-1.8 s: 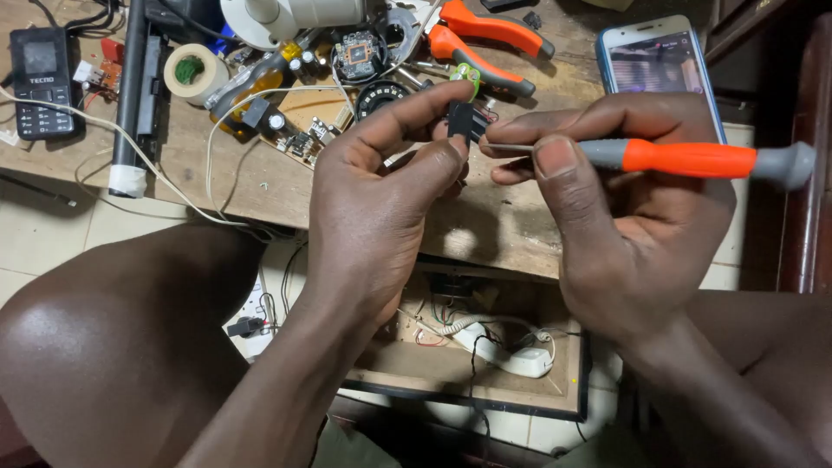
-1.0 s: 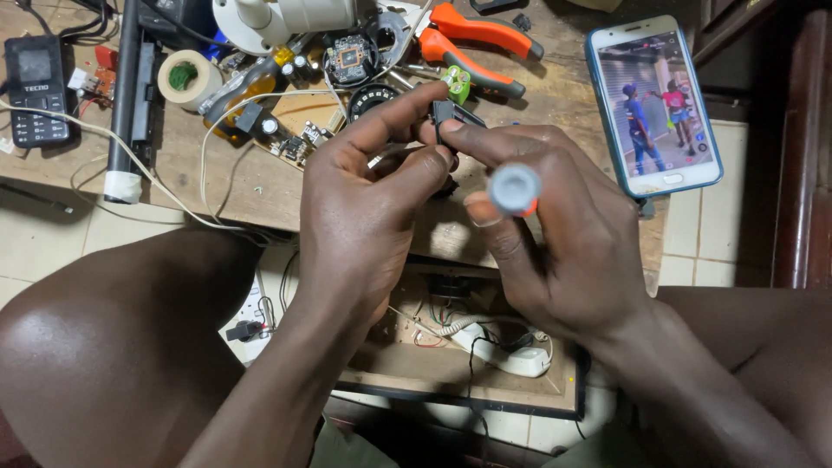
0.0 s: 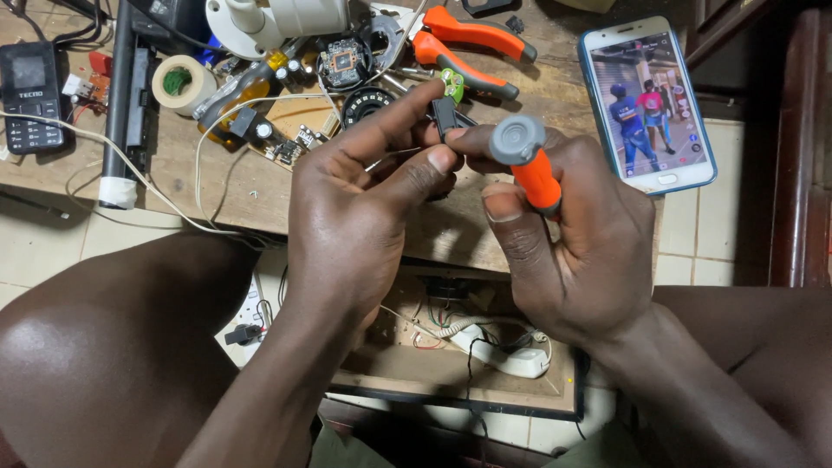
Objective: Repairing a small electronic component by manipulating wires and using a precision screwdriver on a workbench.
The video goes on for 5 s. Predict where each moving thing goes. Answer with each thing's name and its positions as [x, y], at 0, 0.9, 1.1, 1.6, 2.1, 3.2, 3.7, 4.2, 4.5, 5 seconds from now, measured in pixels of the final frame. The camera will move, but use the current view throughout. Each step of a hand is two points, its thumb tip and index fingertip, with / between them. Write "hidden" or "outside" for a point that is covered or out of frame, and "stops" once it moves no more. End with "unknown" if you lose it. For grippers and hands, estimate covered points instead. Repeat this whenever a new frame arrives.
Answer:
orange and grey precision screwdriver: [541, 186] [563, 180] [559, 187] [510, 220] [495, 204] [534, 184] [597, 131] [511, 202] [504, 198] [509, 190]
flat black plastic slide with window: [445, 116] [439, 120] [438, 125] [428, 128] [435, 124] [447, 114] [443, 119] [429, 116] stops
left hand: [453, 154]/[437, 84] [436, 146]/[447, 90] [431, 151]/[447, 97] [423, 155]/[441, 106] [431, 156]/[444, 98] [455, 154]/[447, 80] [449, 151]/[449, 84] [428, 150]/[437, 80] [435, 153]/[437, 82] [431, 132]/[438, 85]
right hand: [497, 198]/[489, 152] [515, 191]/[493, 142] [507, 197]/[478, 143] [473, 227]/[481, 212] [465, 213]/[464, 193] [492, 191]/[502, 180] [547, 139]/[471, 135] [475, 213]/[455, 158] [468, 208]/[455, 147] [478, 203]/[480, 174]

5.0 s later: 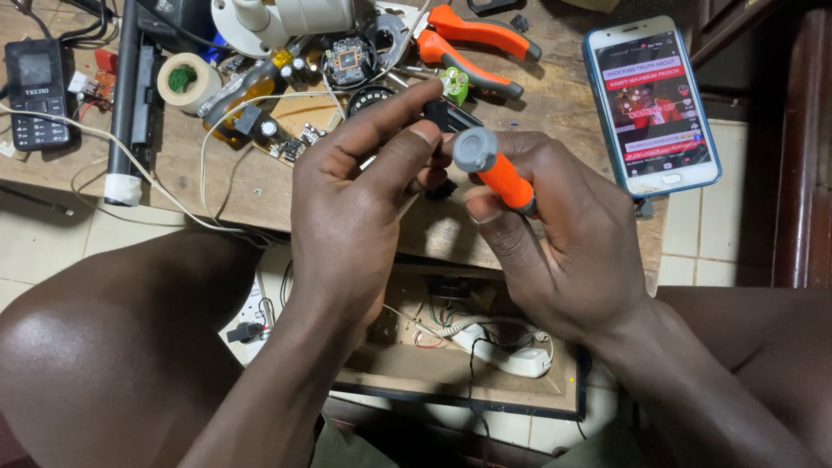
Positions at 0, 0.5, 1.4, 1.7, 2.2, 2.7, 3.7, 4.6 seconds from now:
orange and grey precision screwdriver: [512, 187] [493, 212] [617, 99] [617, 96] [580, 103] [576, 101] [594, 95] [585, 107]
flat black plastic slide with window: [437, 114] [415, 113] [471, 132] [491, 145] [489, 160] [484, 159] [475, 149] [463, 152]
left hand: [434, 129]/[441, 83] [412, 124]/[415, 90] [472, 153]/[472, 95] [477, 147]/[490, 114] [477, 156]/[488, 146] [471, 151]/[482, 143] [457, 139]/[462, 128] [465, 161]/[462, 128]
right hand: [481, 200]/[483, 172] [459, 227]/[446, 176] [502, 149]/[581, 165] [504, 158]/[580, 162] [501, 176]/[557, 173] [495, 177]/[559, 173] [502, 161]/[573, 156] [488, 174]/[573, 177]

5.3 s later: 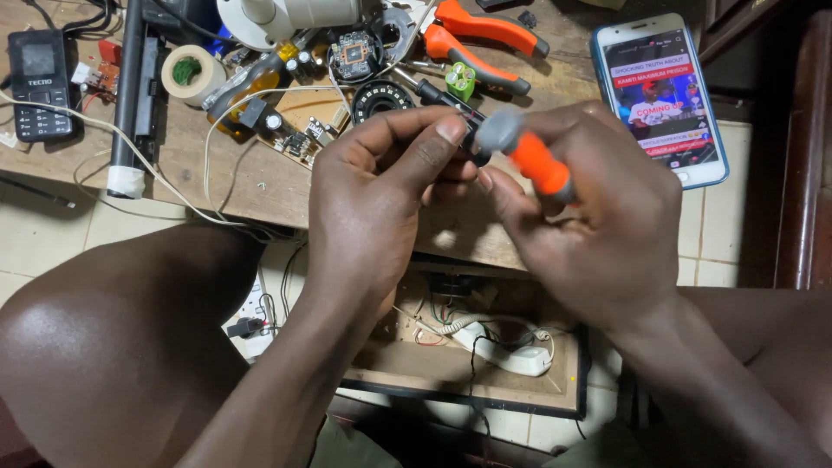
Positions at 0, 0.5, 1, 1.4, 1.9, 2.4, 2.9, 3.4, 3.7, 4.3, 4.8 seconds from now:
orange and grey precision screwdriver: [545, 170] [525, 205] [520, 211] [516, 222] [517, 233] [531, 242] [597, 187] [639, 124] [627, 114] [717, 91] [618, 155]
flat black plastic slide with window: [472, 143] [468, 154] [466, 153] [472, 143] [473, 139] [475, 141] [472, 145] [476, 145] [480, 143] [476, 133] [460, 109]
left hand: [460, 125]/[463, 113] [462, 131]/[464, 132] [463, 125]/[464, 127] [459, 126]/[464, 127] [463, 126]/[468, 126] [461, 126]/[469, 130] [455, 122]/[465, 120] [456, 123]/[461, 121] [459, 128]/[457, 127] [459, 134]/[453, 91] [443, 124]/[442, 117]
right hand: [491, 161]/[517, 158] [481, 175]/[509, 191] [479, 181]/[523, 203] [478, 176]/[524, 216] [480, 176]/[523, 218] [479, 184]/[532, 234] [486, 165]/[513, 173] [533, 135]/[606, 208] [514, 159]/[596, 192] [696, 87]/[616, 123] [535, 140]/[545, 117]

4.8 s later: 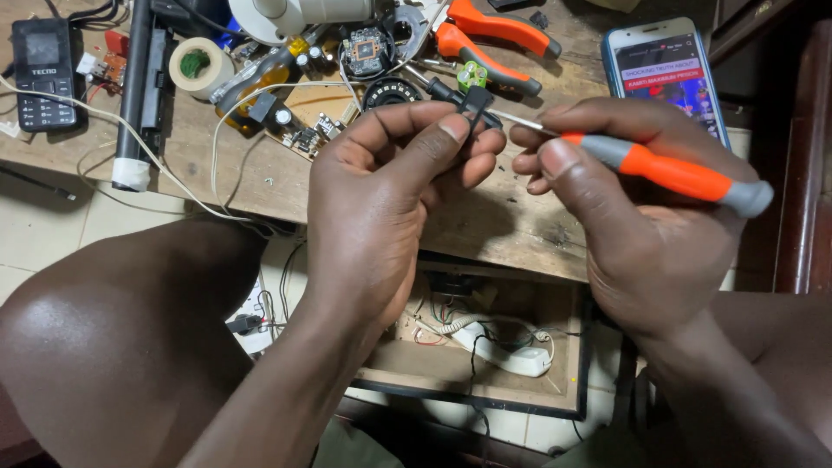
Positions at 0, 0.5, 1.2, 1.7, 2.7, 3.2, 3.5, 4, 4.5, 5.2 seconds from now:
orange and grey precision screwdriver: [633, 159] [617, 157] [615, 157] [614, 157] [624, 159] [623, 159] [622, 162] [624, 159] [688, 126] [562, 108]
flat black plastic slide with window: [474, 109] [483, 111] [484, 112] [484, 114] [484, 121] [486, 120] [485, 122] [484, 122] [463, 121] [451, 118]
left hand: [458, 124]/[456, 117] [472, 128]/[463, 119] [473, 130]/[464, 120] [473, 129]/[464, 118] [470, 129]/[465, 118] [475, 132]/[470, 117] [470, 130]/[468, 117] [470, 126]/[465, 114] [463, 129]/[457, 107] [450, 120]/[438, 90]
right hand: [550, 141]/[559, 119] [536, 138]/[543, 113] [533, 140]/[540, 119] [535, 140]/[541, 122] [540, 147]/[546, 131] [544, 137]/[553, 128] [544, 141]/[553, 128] [539, 139]/[552, 126] [619, 108]/[581, 140] [551, 128]/[560, 91]

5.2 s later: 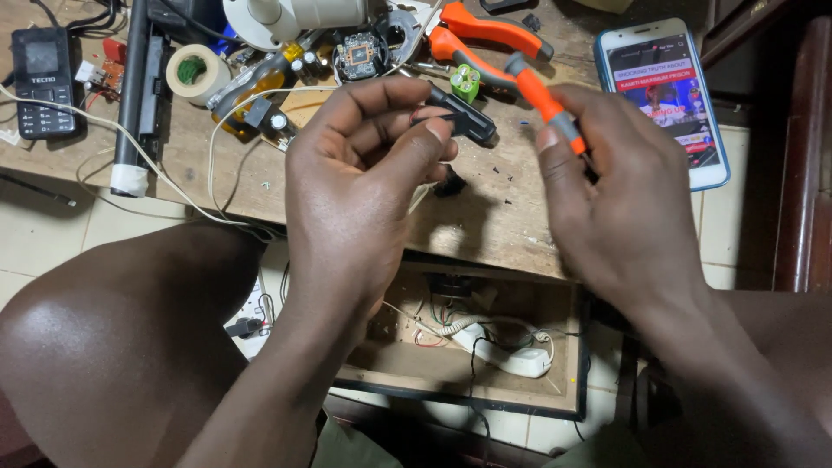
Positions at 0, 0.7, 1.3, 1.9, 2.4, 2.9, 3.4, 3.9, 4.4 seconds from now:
orange and grey precision screwdriver: [550, 110] [505, 135] stops
flat black plastic slide with window: [442, 121] [444, 115] [496, 154] [502, 158] [494, 153] [495, 156] [507, 168] [522, 156] [520, 145]
black plastic lens holder housing: [450, 183] [450, 183] hidden hidden hidden hidden hidden [451, 178] [465, 153]
left hand: [441, 123]/[429, 93] [456, 136]/[396, 66] [476, 153]/[464, 108] [486, 159]/[485, 133] [472, 144]/[477, 132] [475, 149]/[480, 135] [494, 167]/[486, 139] [440, 201]/[441, 152] [463, 174]/[461, 131]
right hand: [542, 130]/[551, 93] [529, 160]/[528, 154] [508, 160]/[523, 130] [509, 170]/[520, 140] [516, 173]/[533, 135] [515, 176]/[518, 142] [503, 176]/[508, 142] [520, 165]/[525, 127] [521, 161]/[534, 128]

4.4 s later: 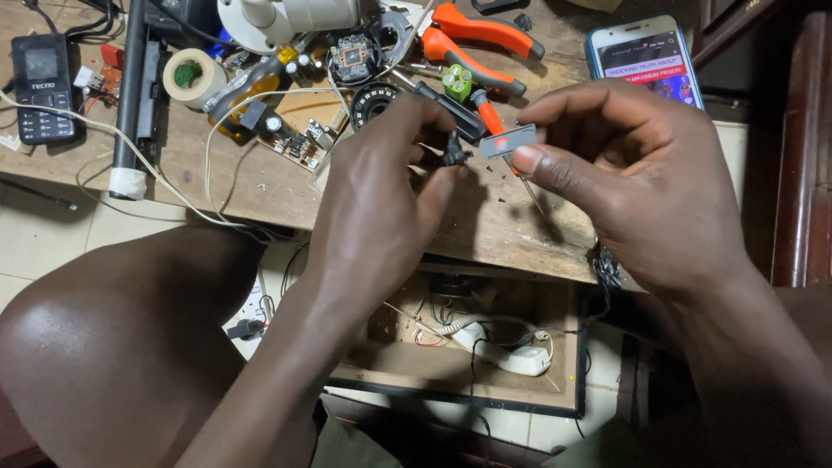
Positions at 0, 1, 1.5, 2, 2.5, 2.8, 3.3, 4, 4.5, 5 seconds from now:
flat black plastic slide with window: [507, 142] [524, 136] [521, 134] [530, 122] [522, 126] [520, 122] [510, 125] [507, 132] [513, 129] [529, 118]
black plastic lens holder housing: [454, 151] [472, 126] [479, 120] [491, 140] [495, 142] [491, 136] [490, 129] [491, 138] [491, 133] [482, 128]
left hand: [453, 172]/[449, 129] [480, 154]/[459, 105] [475, 147]/[471, 91] [476, 138]/[492, 112] [484, 138]/[499, 113] [494, 165]/[500, 106] [484, 153]/[489, 104] [489, 160]/[489, 118] [489, 153]/[490, 111] [478, 151]/[483, 107]
right hand: [508, 157]/[521, 124] [529, 147]/[545, 128] [525, 147]/[547, 114] [530, 133]/[556, 96] [516, 141]/[541, 105] [520, 138]/[544, 101] [520, 138]/[533, 113] [517, 145]/[519, 115] [523, 141]/[532, 115] [550, 126]/[556, 100]

